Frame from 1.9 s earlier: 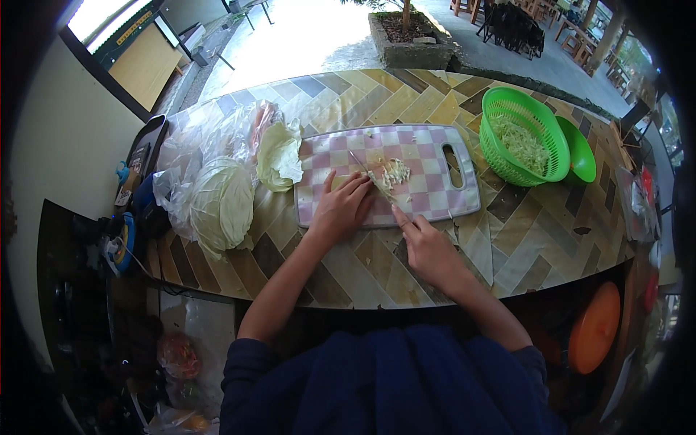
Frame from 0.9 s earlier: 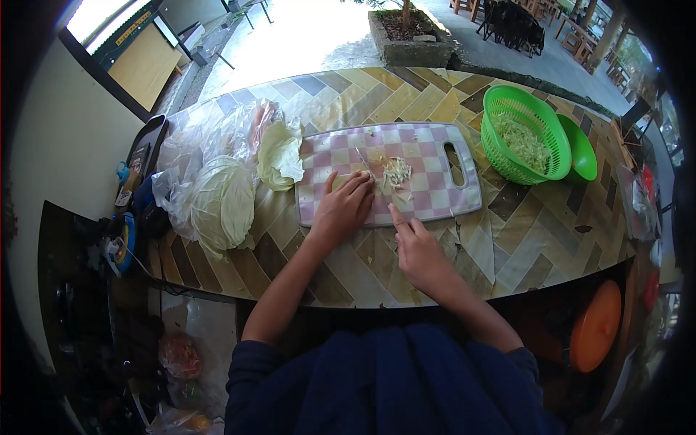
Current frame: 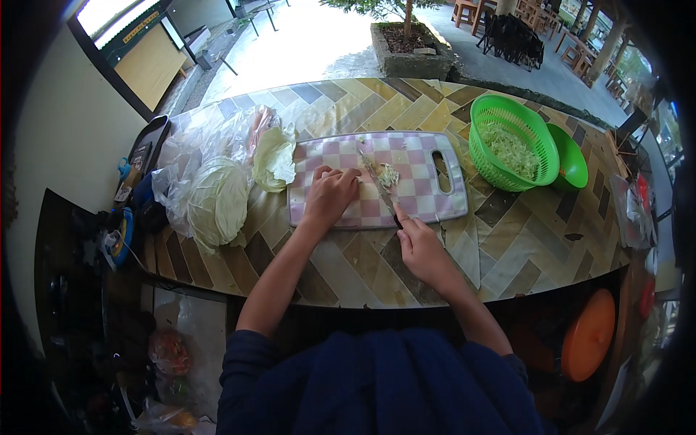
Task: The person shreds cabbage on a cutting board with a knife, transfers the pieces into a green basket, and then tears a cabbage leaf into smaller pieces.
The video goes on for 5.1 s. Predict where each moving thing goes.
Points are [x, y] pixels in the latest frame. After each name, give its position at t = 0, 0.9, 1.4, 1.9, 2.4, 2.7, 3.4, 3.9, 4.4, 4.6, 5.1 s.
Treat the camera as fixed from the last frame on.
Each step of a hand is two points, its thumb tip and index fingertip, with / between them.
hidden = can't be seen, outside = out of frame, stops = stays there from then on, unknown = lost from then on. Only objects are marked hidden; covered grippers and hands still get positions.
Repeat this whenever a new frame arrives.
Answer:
kitchen knife: [382, 190] [372, 195] [362, 182] [365, 191] [362, 181] [370, 190] [365, 193] [362, 181] [368, 192] [368, 193] [377, 186]
folded cabbage leaf: [341, 176] [340, 188] [340, 187] [341, 188] [342, 187] [344, 187] [336, 189] [338, 188] stops
left hand: [356, 181]/[355, 176] [361, 203]/[362, 193] [361, 203]/[362, 191] [361, 202]/[361, 194] [361, 201]/[361, 194] [360, 201]/[361, 193] [358, 203]/[357, 193] [360, 202]/[359, 191] stops
right hand: [400, 235]/[397, 203] [403, 253]/[391, 219] [386, 234]/[378, 202] [379, 242]/[378, 208] [372, 234]/[373, 201] [386, 244]/[383, 211] [392, 247]/[384, 217] [382, 226]/[375, 196] [392, 240]/[385, 209] [391, 242]/[383, 211] [394, 231]/[388, 201]

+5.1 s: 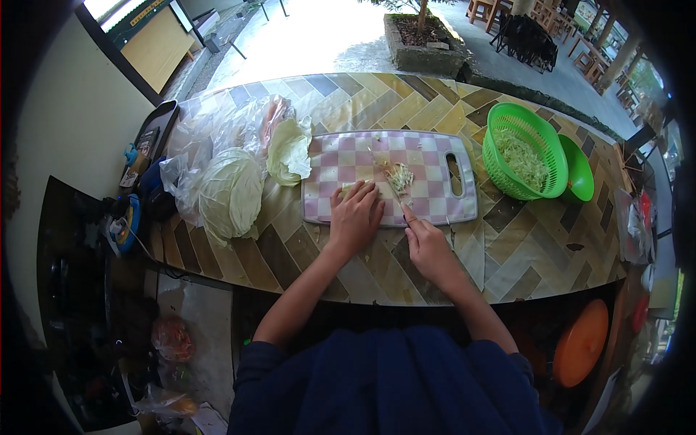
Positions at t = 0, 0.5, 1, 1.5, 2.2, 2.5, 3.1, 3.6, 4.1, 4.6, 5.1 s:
kitchen knife: [393, 187] [384, 200] [375, 183] [399, 190] [395, 196] [391, 197] [395, 193] [393, 197] [386, 188] [391, 198] [386, 185]
left hand: [378, 203]/[376, 190] [375, 208]/[374, 190] [371, 201]/[372, 189] [367, 185]/[364, 178] [377, 188]/[378, 182] [379, 201]/[380, 191] stops
right hand: [407, 231]/[402, 202] [399, 247]/[397, 215] [387, 235]/[385, 203] [414, 241]/[412, 211] [412, 247]/[407, 216] [414, 251]/[406, 220] [410, 239]/[405, 209] [404, 250]/[403, 217] [398, 243]/[396, 208] [409, 251]/[404, 220] [399, 230]/[396, 200]

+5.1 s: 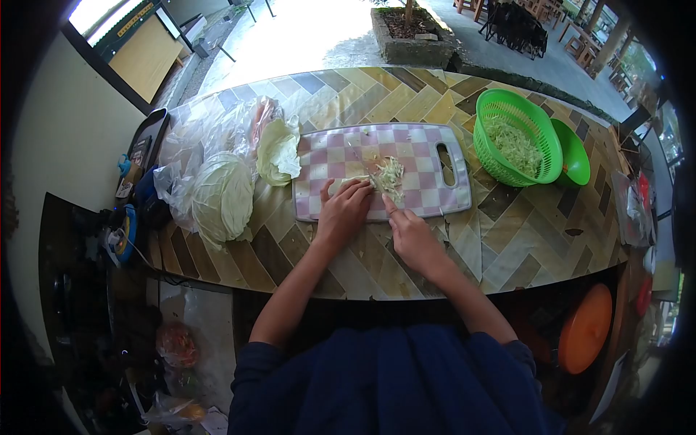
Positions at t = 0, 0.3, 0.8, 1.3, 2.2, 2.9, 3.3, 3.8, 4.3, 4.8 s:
right hand: [392, 224]/[387, 194] [397, 233]/[396, 201] [386, 241]/[384, 208] [396, 232]/[392, 200] [400, 246]/[391, 215] [398, 241]/[389, 209] [392, 232]/[385, 201] [390, 240]/[388, 206] [379, 230]/[376, 197] [391, 228]/[387, 197]

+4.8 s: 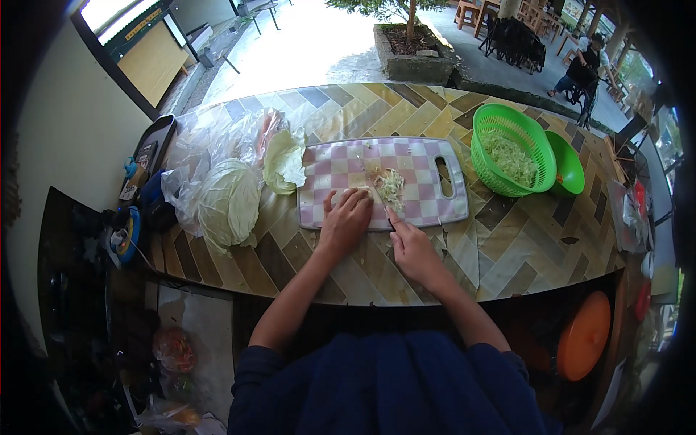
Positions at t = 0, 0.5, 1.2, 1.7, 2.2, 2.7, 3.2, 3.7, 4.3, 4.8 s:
right hand: [391, 236]/[388, 206] [399, 254]/[393, 223] [395, 253]/[389, 223] [396, 243]/[390, 214] [390, 254]/[388, 222] [384, 242]/[382, 212] [398, 253]/[391, 222] [388, 241]/[381, 212] [393, 248]/[388, 216] [388, 255]/[386, 224]

